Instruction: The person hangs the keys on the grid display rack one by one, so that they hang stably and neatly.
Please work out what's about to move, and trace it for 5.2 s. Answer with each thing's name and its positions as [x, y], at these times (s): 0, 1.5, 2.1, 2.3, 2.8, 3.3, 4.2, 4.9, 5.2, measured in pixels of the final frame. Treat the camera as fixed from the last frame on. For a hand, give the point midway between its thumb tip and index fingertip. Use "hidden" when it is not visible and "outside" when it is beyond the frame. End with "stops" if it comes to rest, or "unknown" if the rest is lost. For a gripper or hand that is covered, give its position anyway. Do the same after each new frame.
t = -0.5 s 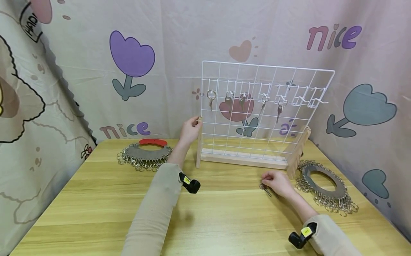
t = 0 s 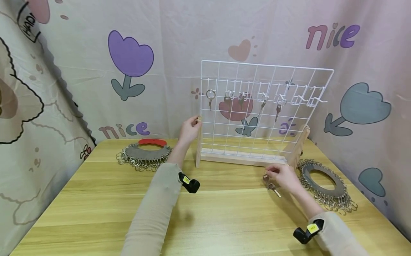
dark metal key with ring: [266, 182] [299, 134] [303, 115] [307, 112] [302, 109] stops
right hand: [264, 173] [298, 123] [306, 106] [307, 102] [306, 100] [303, 103] [286, 154] [271, 184] [270, 189]

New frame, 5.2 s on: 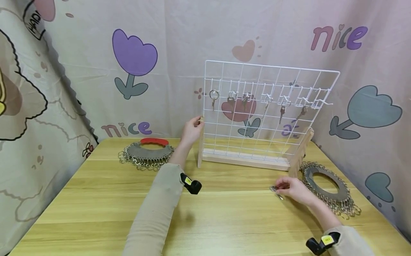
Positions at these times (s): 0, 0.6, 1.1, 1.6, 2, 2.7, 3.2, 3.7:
silver key with ring: [276, 192] [276, 192] [277, 191] [286, 179] [299, 162] [324, 129] [331, 115] [328, 114]
right hand: [272, 191] [272, 192] [274, 188] [285, 175] [299, 157] [324, 122] [334, 106] [329, 107]

